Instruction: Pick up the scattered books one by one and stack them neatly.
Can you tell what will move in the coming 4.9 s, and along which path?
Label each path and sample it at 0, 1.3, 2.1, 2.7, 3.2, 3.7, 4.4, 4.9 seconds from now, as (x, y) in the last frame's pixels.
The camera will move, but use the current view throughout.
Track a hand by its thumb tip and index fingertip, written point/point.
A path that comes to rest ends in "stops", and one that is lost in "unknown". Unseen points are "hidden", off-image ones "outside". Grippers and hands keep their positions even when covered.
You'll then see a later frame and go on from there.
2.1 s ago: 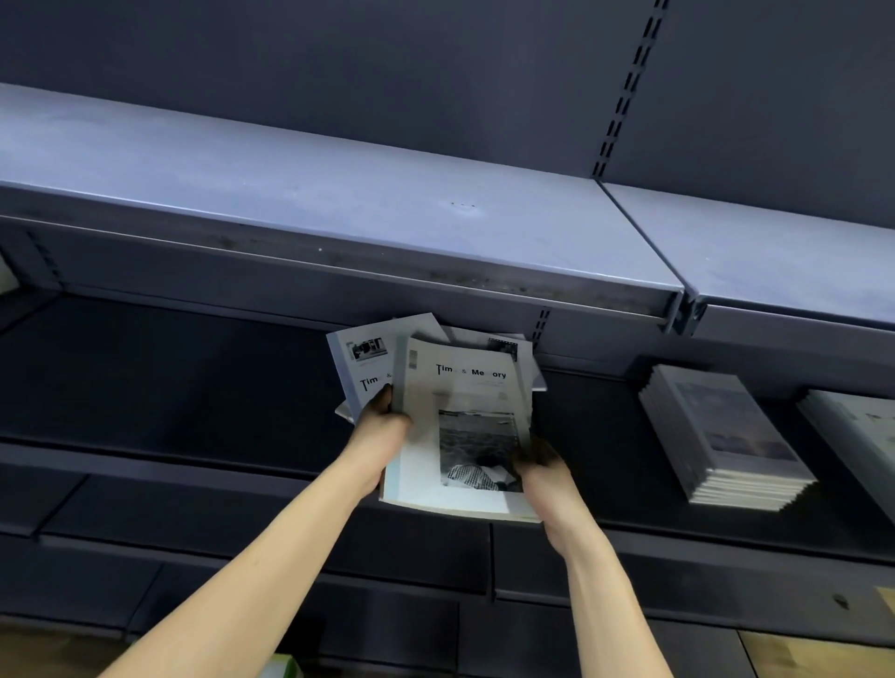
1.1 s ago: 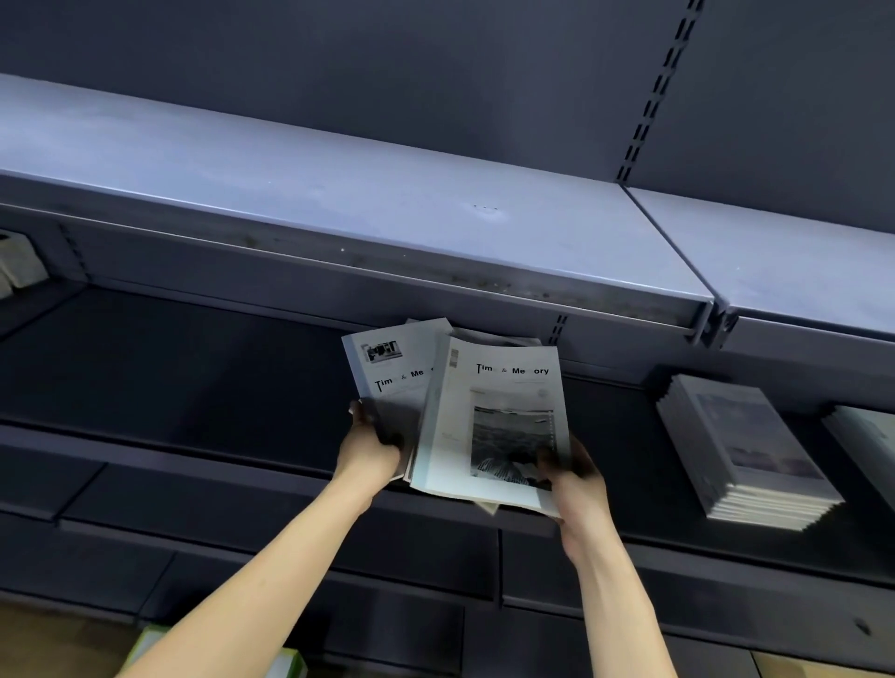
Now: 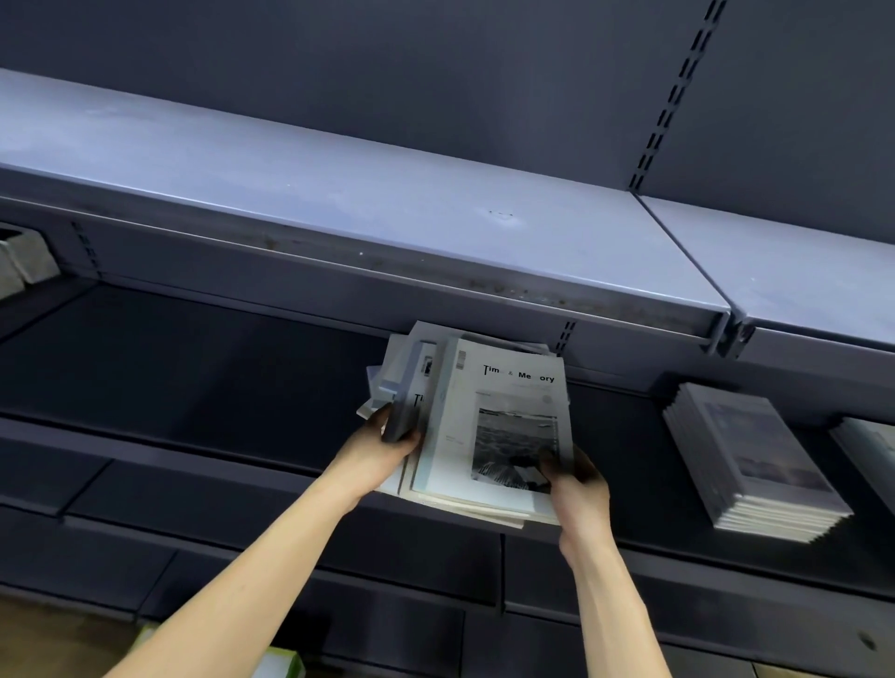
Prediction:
bunch of Time & Memory notebooks with sea photo: (496, 429) (471, 454) (523, 433) (570, 445) (569, 441) (587, 473) (786, 619) outside
left hand: (424, 428)/(405, 398) (428, 437)/(422, 433) (493, 459)/(479, 424) (567, 474)/(547, 432) (590, 478)/(563, 434) (620, 490)/(603, 480) outside outside
right hand: (542, 457)/(552, 437) (507, 466)/(506, 453) (584, 480)/(600, 447) (655, 483)/(666, 458) (671, 492)/(681, 463) (728, 527)/(721, 513) outside outside

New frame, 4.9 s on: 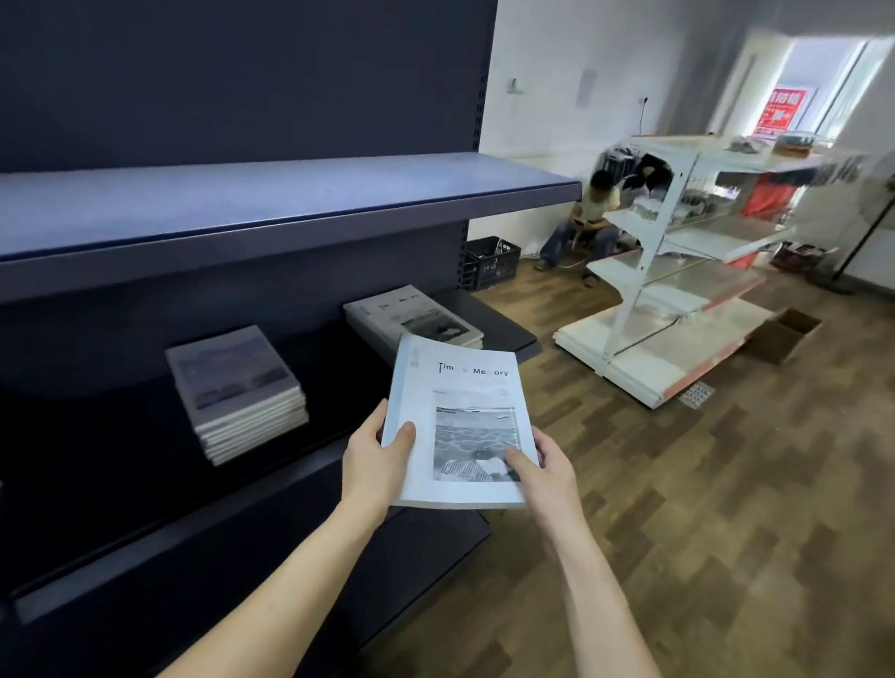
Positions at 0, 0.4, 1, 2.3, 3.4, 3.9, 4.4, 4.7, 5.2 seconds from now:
bunch of Time & Memory notebooks with sea photo: (459, 424) (456, 381) (431, 337) (411, 316) (402, 316) stops
left hand: (409, 425)/(406, 396) (420, 383)/(402, 372) (431, 349)/(404, 350) (425, 329)/(382, 325) (220, 517)/(156, 515) outside outside outside outside
right hand: (507, 450)/(512, 429) (514, 403)/(503, 379) (468, 332)/(483, 315) (449, 321)/(457, 305) (251, 485)/(228, 453) outside outside outside outside

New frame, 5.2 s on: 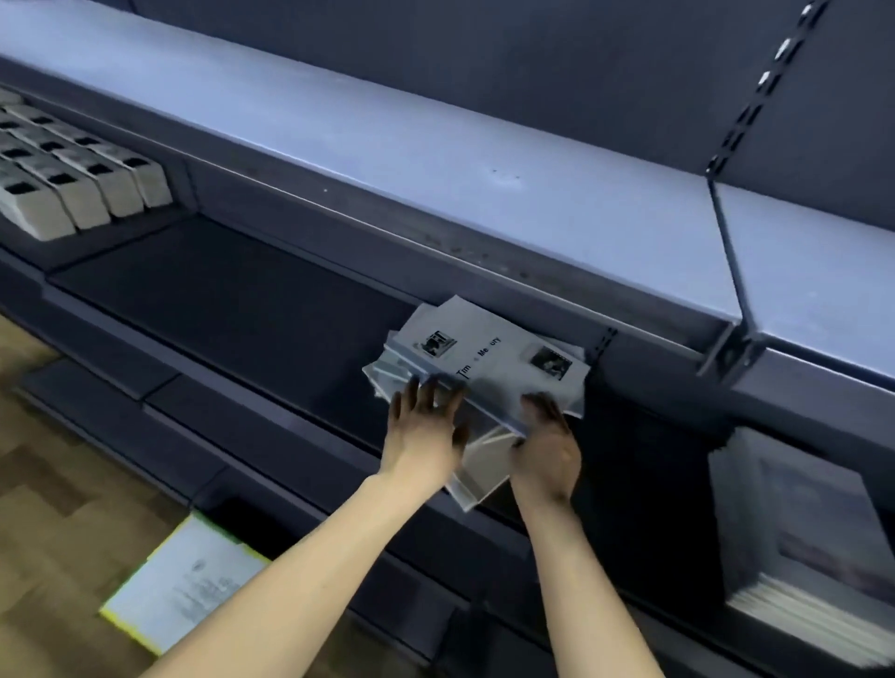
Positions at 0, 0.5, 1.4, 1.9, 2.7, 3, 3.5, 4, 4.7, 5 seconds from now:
Time & Memory notebook with stamp pictures: (484, 363) (476, 388) (540, 447) (748, 596) outside outside outside outside outside outside
left hand: (467, 418)/(465, 374) (432, 415)/(414, 363) (449, 415)/(457, 378) (598, 514)/(622, 470) outside outside outside outside outside outside
right hand: (531, 435)/(524, 395) (418, 461)/(453, 431) (560, 507)/(561, 491) outside outside outside outside outside outside outside

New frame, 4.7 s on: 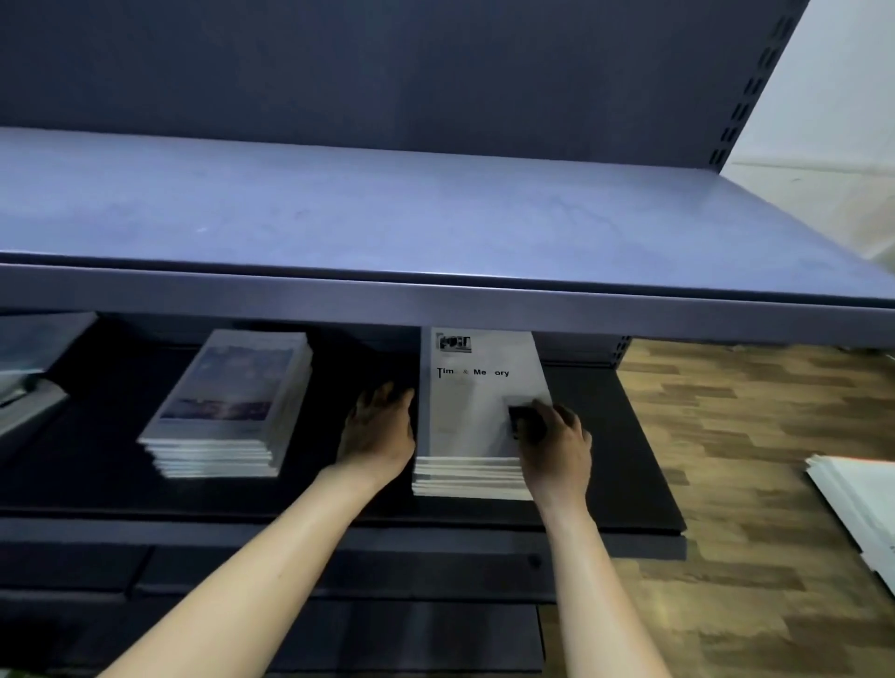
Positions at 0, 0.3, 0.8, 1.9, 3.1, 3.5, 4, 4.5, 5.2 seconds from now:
blue Want to do notebooks: (39, 343) (39, 343) (39, 343) (39, 343) (19, 346) outside (20, 388) outside outside
left hand: (404, 415)/(410, 382) (393, 419)/(395, 383) (264, 463)/(247, 411) outside outside outside outside outside outside
right hand: (523, 426)/(535, 401) (506, 416)/(520, 401) (301, 455)/(318, 404) outside outside outside outside/(26, 389) outside outside

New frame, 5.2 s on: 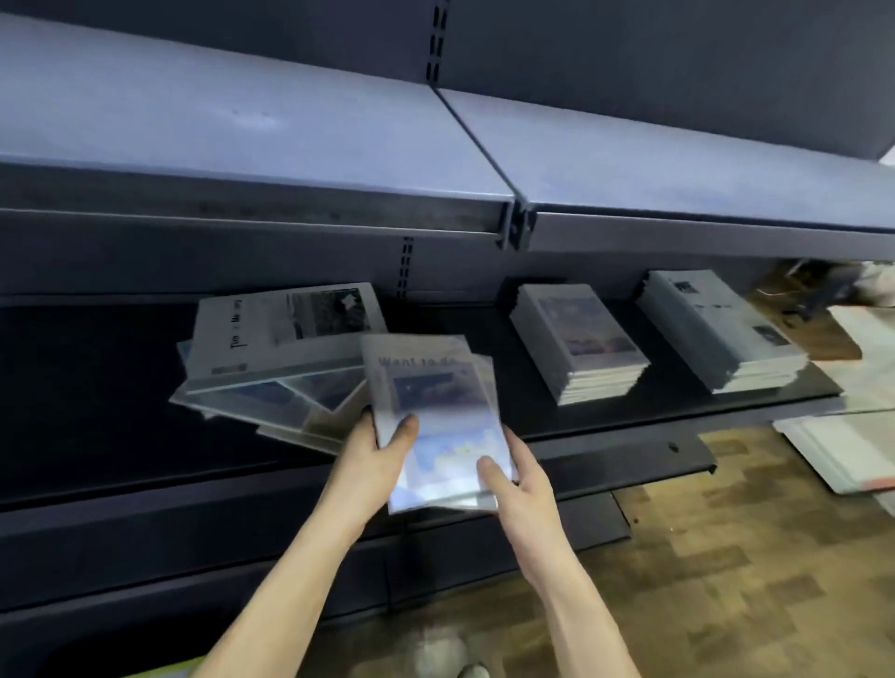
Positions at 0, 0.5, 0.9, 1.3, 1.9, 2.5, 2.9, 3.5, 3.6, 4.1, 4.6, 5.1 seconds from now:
blue Want to do notebooks: (434, 422) (569, 407) (632, 376) (616, 337) (577, 317) (585, 319) stops
Time & Memory notebook with sea photo: (287, 331) (287, 331) (287, 331) (287, 331) (287, 331) (287, 331) (287, 331) (287, 331) (287, 331) (288, 333) (338, 371) (345, 383)
left hand: (410, 416)/(406, 401) (546, 395)/(512, 369) (633, 395)/(603, 353) (623, 353)/(600, 319) (585, 331)/(563, 298) (581, 346)/(565, 314) (512, 389)/(493, 356) (367, 422)/(343, 380) (350, 423)/(331, 385) (294, 406)/(263, 378) (267, 393)/(253, 377) (271, 414)/(262, 387)
right hand: (481, 459)/(493, 424) (612, 464)/(615, 406) (677, 421)/(675, 379) (667, 368)/(667, 333) (624, 344)/(623, 318) (621, 340)/(621, 314) (545, 380)/(537, 345) (400, 411)/(394, 378) (386, 409)/(383, 376) (342, 376)/(345, 341) (347, 392)/(362, 362) (374, 389)/(400, 397)

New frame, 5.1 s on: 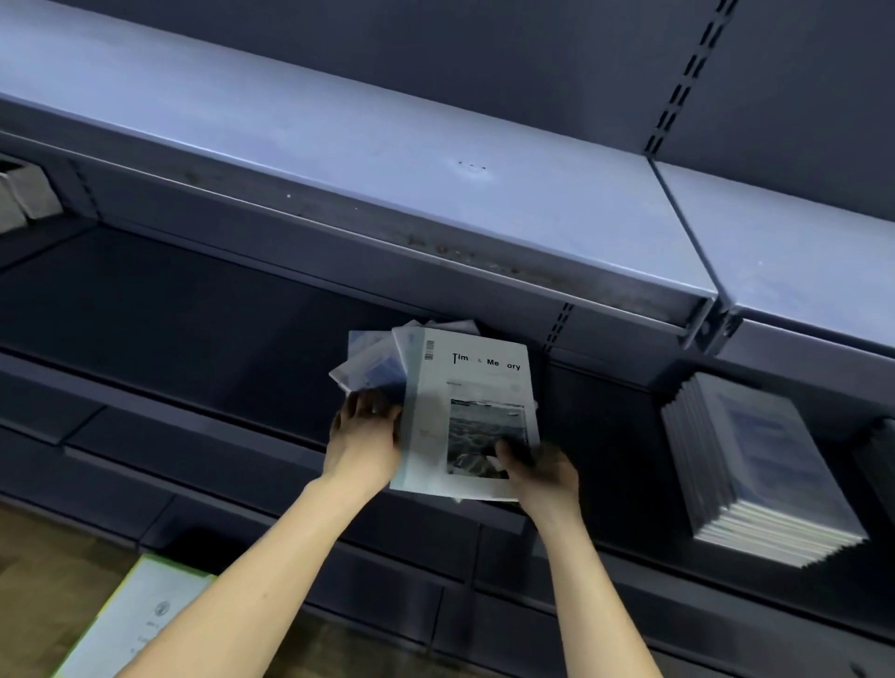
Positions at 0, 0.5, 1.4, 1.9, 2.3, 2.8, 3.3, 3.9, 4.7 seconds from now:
Time & Memory notebook with sea photo: (468, 415) (562, 456) outside outside outside outside outside outside outside
left hand: (399, 419)/(399, 392) (442, 437)/(455, 403) (869, 670)/(875, 604) outside outside outside outside outside outside
right hand: (494, 434)/(516, 451) (615, 513)/(611, 510) outside outside outside outside outside outside outside

